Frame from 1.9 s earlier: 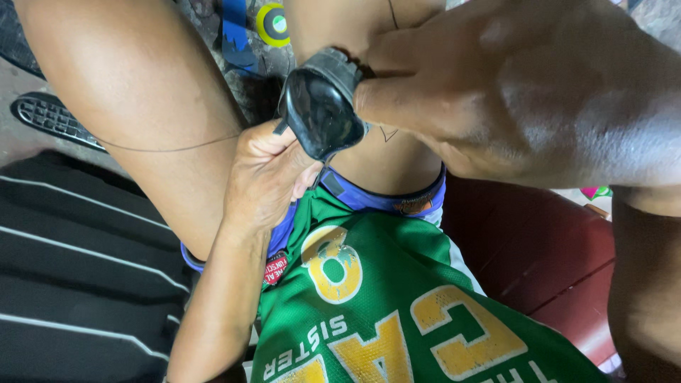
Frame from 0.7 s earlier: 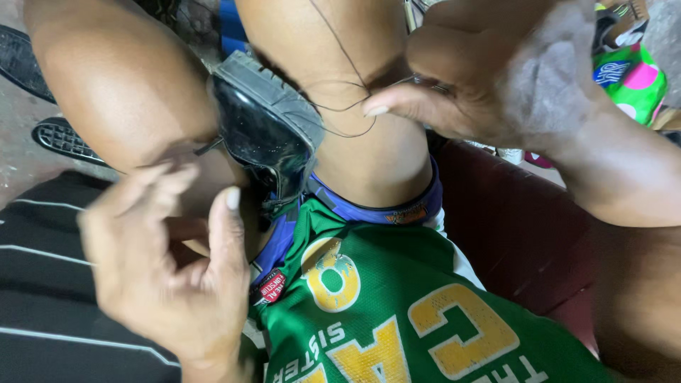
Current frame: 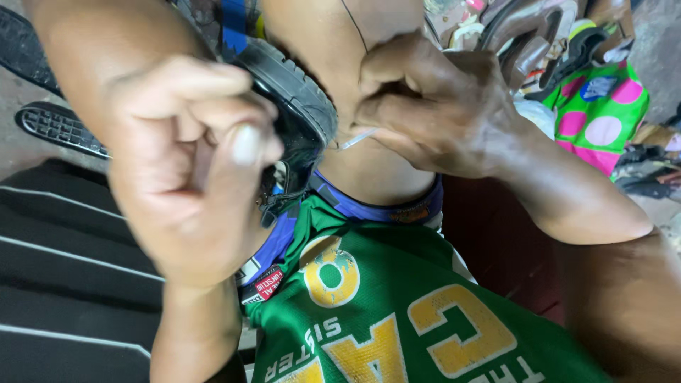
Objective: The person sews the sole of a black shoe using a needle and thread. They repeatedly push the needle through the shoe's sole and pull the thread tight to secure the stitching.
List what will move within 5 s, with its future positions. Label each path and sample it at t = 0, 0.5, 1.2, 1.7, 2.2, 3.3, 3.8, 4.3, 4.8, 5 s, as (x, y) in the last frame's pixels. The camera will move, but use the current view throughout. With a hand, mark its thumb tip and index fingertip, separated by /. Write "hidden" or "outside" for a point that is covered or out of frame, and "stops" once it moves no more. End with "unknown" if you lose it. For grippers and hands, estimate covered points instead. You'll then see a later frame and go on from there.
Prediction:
black strap shoe: (293, 122) (293, 122) (293, 122) (293, 122) (273, 117) (270, 128) (261, 144) (261, 144) (296, 97) (316, 103)
stitching needle with handle: (362, 136) (341, 127) (311, 113) (380, 121) (331, 95) (349, 85) hidden hidden hidden (416, 49)
black thread: (360, 40) (356, 74) (354, 158) (353, 152) (322, 68) (143, 147) (264, 54) (271, 30) (364, 35) (374, 39)
left hand: (258, 128)/(225, 98) (236, 105)/(235, 58) (346, 161)/(272, 72) (363, 168)/(262, 43) (236, 176)/(207, 194) (219, 158)/(202, 204) (248, 163)/(228, 173) (238, 175)/(201, 159) (306, 124)/(247, 61) (319, 132)/(273, 68)
right hand: (351, 132)/(374, 114) (367, 151)/(363, 99) (385, 74)/(394, 61) (383, 115)/(394, 76) (305, 150)/(292, 66) (344, 119)/(342, 70) (253, 105)/(303, 117) (260, 65)/(298, 107) outside/(435, 26) (453, 61)/(434, 62)

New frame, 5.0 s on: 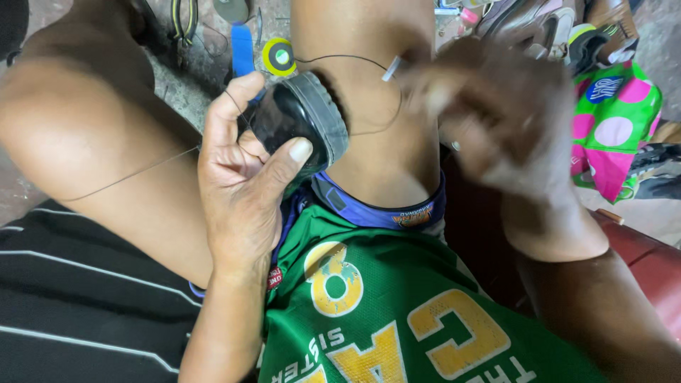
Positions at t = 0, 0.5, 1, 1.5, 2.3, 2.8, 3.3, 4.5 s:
black strap shoe: (298, 122) (301, 112) (301, 117) (307, 123) (297, 111) (295, 135) (297, 138) (310, 122)
stitching needle with handle: (394, 69) (337, 125) (342, 128) hidden hidden (365, 114) (388, 113) (358, 123)
black thread: (356, 57) (356, 61) (349, 70) (345, 81) (337, 71) (233, 166) (222, 169) (335, 57)
left hand: (305, 148)/(260, 87) (308, 143)/(273, 81) (336, 148)/(286, 88) (342, 151)/(297, 86) (327, 140)/(292, 86) (127, 225)/(98, 206) (174, 189)/(140, 169) (294, 145)/(303, 150)
right hand: (429, 81)/(413, 81) (381, 128)/(350, 113) (393, 144)/(358, 122) (387, 161)/(349, 133) (371, 146)/(336, 129) (387, 126)/(383, 112) (394, 112)/(392, 104) (403, 125)/(373, 115)

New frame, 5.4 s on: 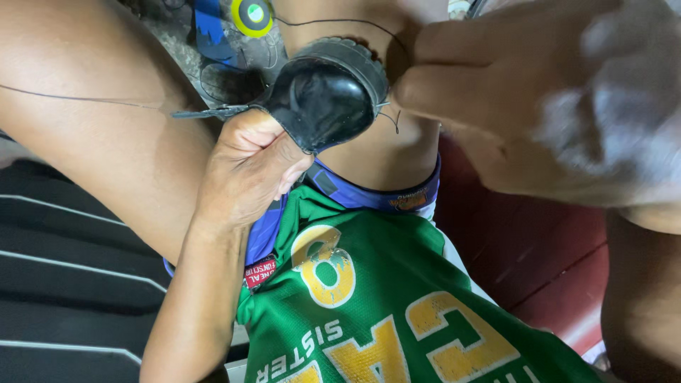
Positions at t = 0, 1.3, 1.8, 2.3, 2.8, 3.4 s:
black strap shoe: (325, 98) (315, 88) (297, 106) (305, 119) stops
stitching needle with handle: (386, 103) hidden (413, 95) (437, 111) (467, 131) (470, 151)
black thread: (351, 20) hidden (368, 49) (383, 87) (413, 49) (376, 168)
left hand: (310, 134)/(316, 150) (302, 132)/(300, 151) (286, 144)/(296, 135) (262, 210)/(247, 189) (340, 121)/(323, 94) (394, 160)/(401, 75)
right hand: (440, 105)/(416, 103) (414, 108)/(408, 90) (394, 132)/(463, 87) (425, 150)/(501, 117) (396, 196)/(397, 98) (404, 166)/(419, 140)

